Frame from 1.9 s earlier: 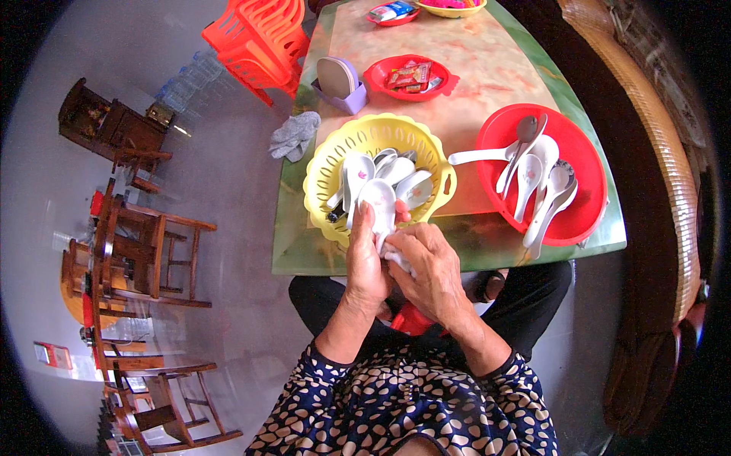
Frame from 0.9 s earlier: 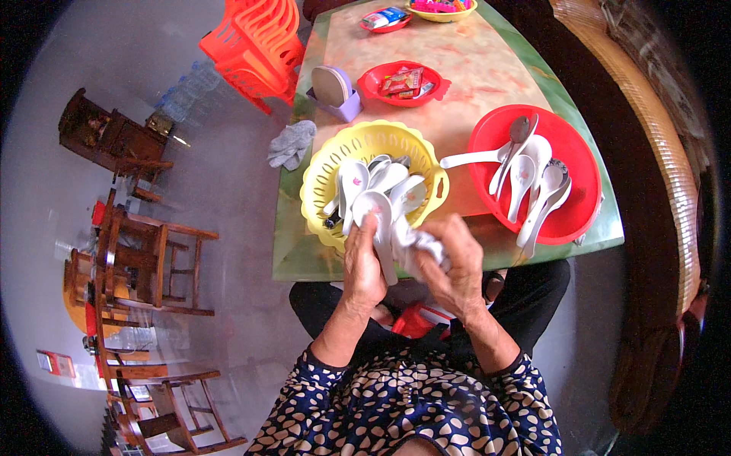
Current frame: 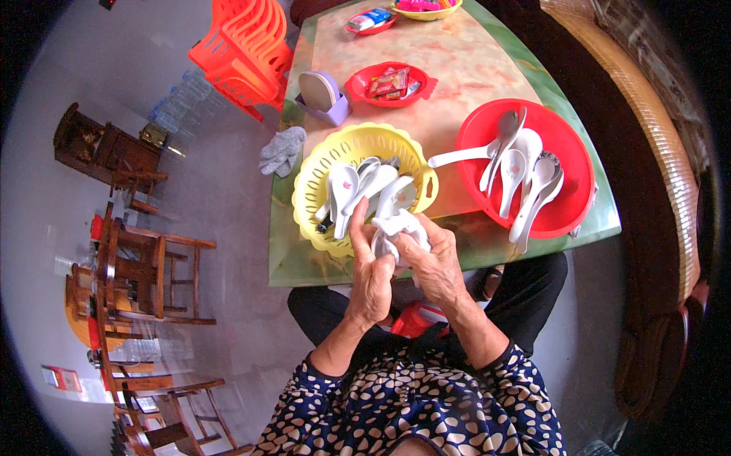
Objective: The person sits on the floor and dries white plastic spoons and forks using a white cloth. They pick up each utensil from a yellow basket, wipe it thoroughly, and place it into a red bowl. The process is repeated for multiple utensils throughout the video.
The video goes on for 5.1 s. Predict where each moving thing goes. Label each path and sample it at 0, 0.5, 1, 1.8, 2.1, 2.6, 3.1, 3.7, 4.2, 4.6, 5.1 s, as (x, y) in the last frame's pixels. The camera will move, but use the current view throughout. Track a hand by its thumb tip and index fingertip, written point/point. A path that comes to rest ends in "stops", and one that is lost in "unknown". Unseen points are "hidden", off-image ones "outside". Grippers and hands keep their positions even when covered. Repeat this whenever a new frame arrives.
white cloth: (399, 234) (403, 231) (392, 236) (391, 260) (394, 257) (405, 253) (428, 258) (396, 250) (418, 239) (377, 258) (382, 241)
white soup spoon: (378, 234) (377, 233) (373, 229) (367, 227) (378, 225) (377, 212) (369, 240) (368, 243) (386, 256) (371, 248) (381, 266)
left hand: (388, 255)/(363, 199) (373, 237)/(368, 213) (356, 233)/(367, 203) (349, 218)/(353, 205) (365, 220)/(368, 205) (337, 212)/(345, 203) (338, 235)/(354, 226) (364, 251)/(373, 244) (361, 231)/(374, 211) (349, 216)/(374, 212) (356, 219)/(392, 206)
right hand: (396, 239)/(392, 230) (408, 244)/(409, 213) (393, 245)/(392, 228) (382, 260)/(381, 262) (385, 246)/(376, 245) (400, 260)/(396, 251) (425, 272)/(424, 252) (403, 230)/(393, 229) (418, 227)/(412, 215) (379, 262)/(370, 236) (385, 237)/(381, 223)

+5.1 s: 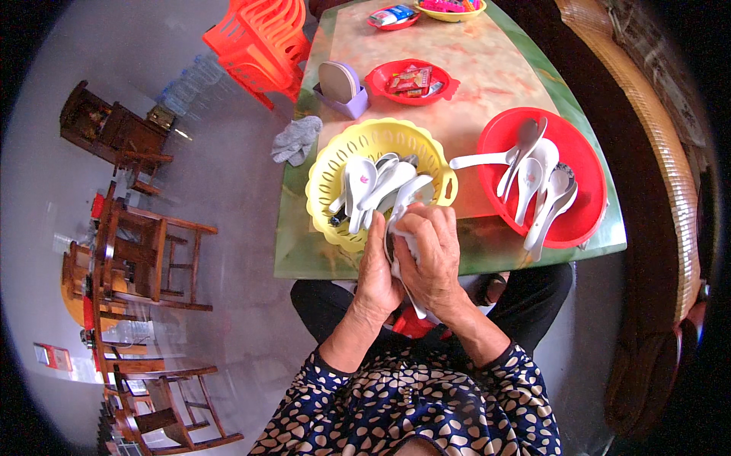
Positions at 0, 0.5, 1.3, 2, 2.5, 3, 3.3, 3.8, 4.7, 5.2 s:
white cloth: (401, 239) (380, 231) (399, 292) (409, 285) (389, 241) (422, 236) (394, 269) (402, 292) (434, 261) (439, 266)
white soup spoon: (396, 264) (378, 248) (384, 249) (349, 237) (383, 236) (380, 254) (371, 245) (363, 178) (362, 176) (360, 183)
left hand: (375, 215)/(411, 204) (354, 209)/(387, 205) (359, 223)/(390, 218) (348, 230)/(376, 240) (366, 253)/(391, 231) (368, 243)/(384, 240) (357, 245)/(362, 222) (354, 179)/(352, 161) (397, 173)/(378, 149) (511, 190)/(503, 189)
right hand: (402, 235)/(402, 221) (380, 284)/(374, 255) (386, 279)/(386, 260) (405, 279)/(414, 263) (394, 271)/(388, 236) (430, 251)/(426, 219) (388, 274)/(380, 255) (413, 299)/(403, 282) (442, 265)/(432, 248) (440, 262)/(427, 249)

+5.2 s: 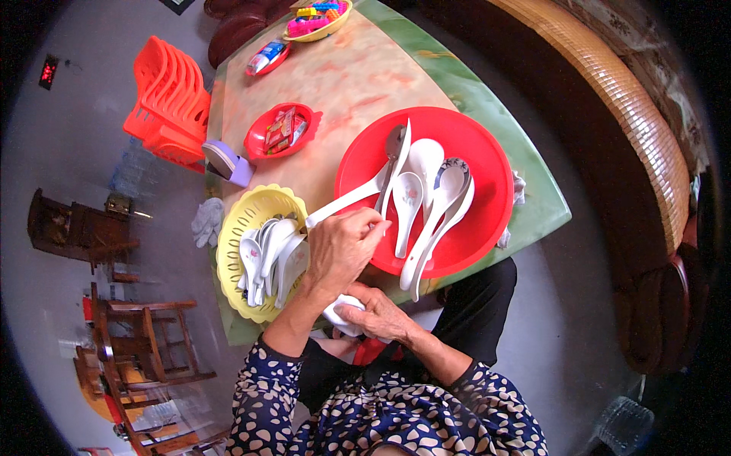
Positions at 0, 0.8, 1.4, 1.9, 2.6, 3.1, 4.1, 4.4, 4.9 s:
white cloth: (344, 312) (344, 317) (343, 318) (338, 315) (292, 289) (292, 254) (300, 327) (290, 293) (296, 298)
white soup spoon with flower print: (407, 203) (415, 189) (428, 178) (333, 193) (286, 271) (288, 288) (276, 283) (290, 300) (285, 300)
left hand: (386, 222)/(378, 222) (399, 219)/(383, 214) (402, 204)/(396, 199) (345, 224)/(345, 206) (296, 308)/(286, 264) (289, 293)/(295, 270) (263, 285)/(287, 268) (273, 294)/(294, 272) (272, 298)/(288, 274)
right hand: (340, 311)/(330, 298) (340, 317)/(330, 299) (341, 317)/(330, 295) (341, 322)/(336, 302) (304, 302)/(291, 280) (306, 266)/(294, 245) (301, 330)/(289, 310) (301, 297)/(288, 282) (295, 307)/(292, 287)

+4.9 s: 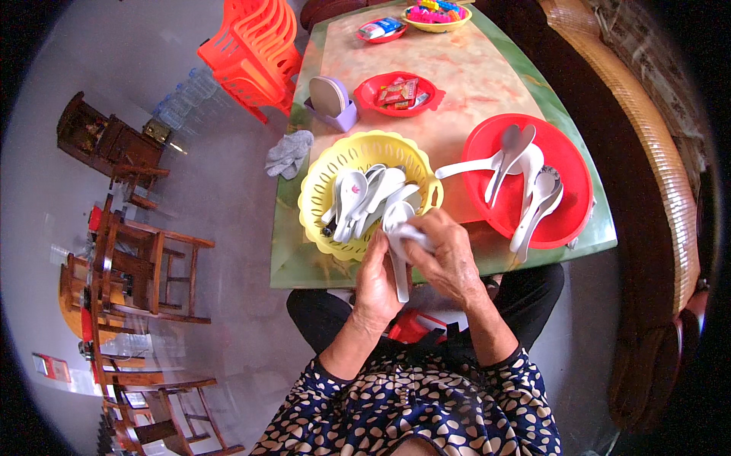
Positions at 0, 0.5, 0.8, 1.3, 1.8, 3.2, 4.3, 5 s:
white cloth: (408, 238) (400, 248) (408, 283) (413, 215) (415, 231) (422, 216) (408, 215) (399, 253)
white soup spoon with flower print: (397, 237) (394, 228) (387, 227) (402, 247) (407, 262) (400, 234) (398, 246) (383, 211)
left hand: (379, 234)/(398, 216) (369, 229)/(382, 207) (365, 229)/(385, 212) (387, 227)/(402, 208) (398, 237)/(414, 233) (395, 260)/(408, 255) (384, 244)/(400, 250) (363, 232)/(380, 215)
right hand: (405, 246)/(407, 226) (401, 263)/(391, 237) (406, 293)/(398, 270) (412, 221)/(421, 201) (413, 245)/(415, 211) (427, 207)/(423, 194) (411, 211)/(405, 193) (384, 259)/(393, 230)

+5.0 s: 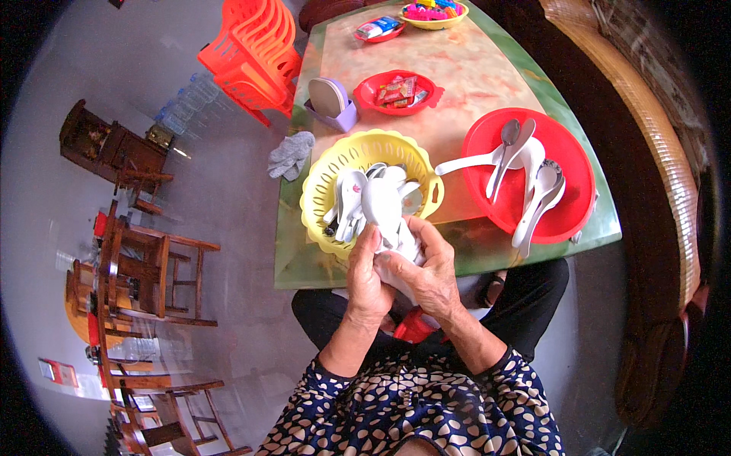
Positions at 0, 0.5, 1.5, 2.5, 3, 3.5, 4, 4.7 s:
white cloth: (400, 251) (396, 250) (380, 256) (379, 269) (385, 221) (374, 283) (381, 266) (372, 305)
white soup spoon with flower print: (383, 210) (379, 214) (377, 231) (370, 231) (386, 259) (375, 242) (379, 243) (355, 246)
left hand: (363, 231)/(380, 213) (393, 213)/(377, 190) (351, 221)/(377, 202) (345, 219)/(370, 201) (357, 227)/(378, 206) (349, 231)/(379, 217) (350, 233)/(376, 217) (333, 227)/(361, 220)
right hand: (385, 258)/(393, 228) (384, 259)/(390, 230) (383, 268)/(373, 244) (384, 282)/(378, 262) (390, 237)/(390, 210) (391, 292)/(376, 275) (390, 284)/(384, 263) (384, 311)/(371, 291)

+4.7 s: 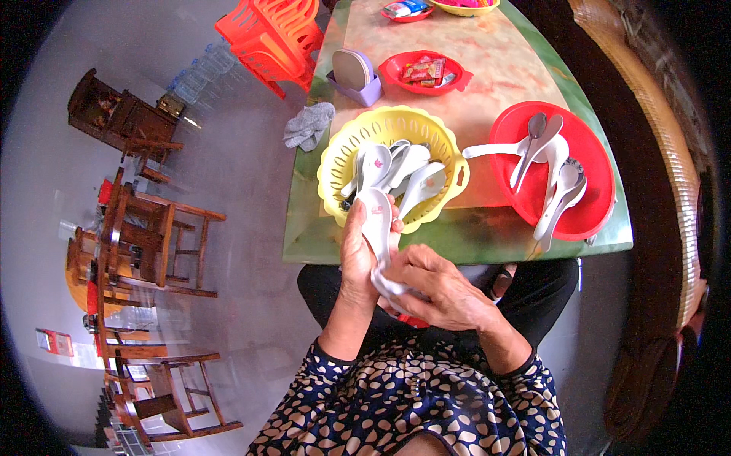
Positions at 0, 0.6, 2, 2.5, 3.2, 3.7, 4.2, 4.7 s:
white cloth: (389, 285) (400, 224) (384, 245) (395, 264) (399, 269) (396, 305) (418, 292) (419, 287)
white soup spoon with flower print: (376, 222) (398, 253) (390, 213) (359, 220) (375, 211) (351, 187) (387, 153) (384, 151)
left hand: (354, 200)/(383, 196) (382, 214)/(402, 200) (409, 232)/(399, 192) (343, 211)/(362, 184) (365, 214)/(373, 188) (336, 167)/(342, 159) (393, 153)/(387, 145) (397, 151)/(386, 128)
right hand: (401, 292)/(390, 270) (402, 225)/(400, 201) (398, 245)/(389, 212) (386, 259)/(387, 242) (390, 251)/(385, 251) (387, 300)/(384, 297) (413, 288)/(406, 284) (417, 284)/(409, 283)

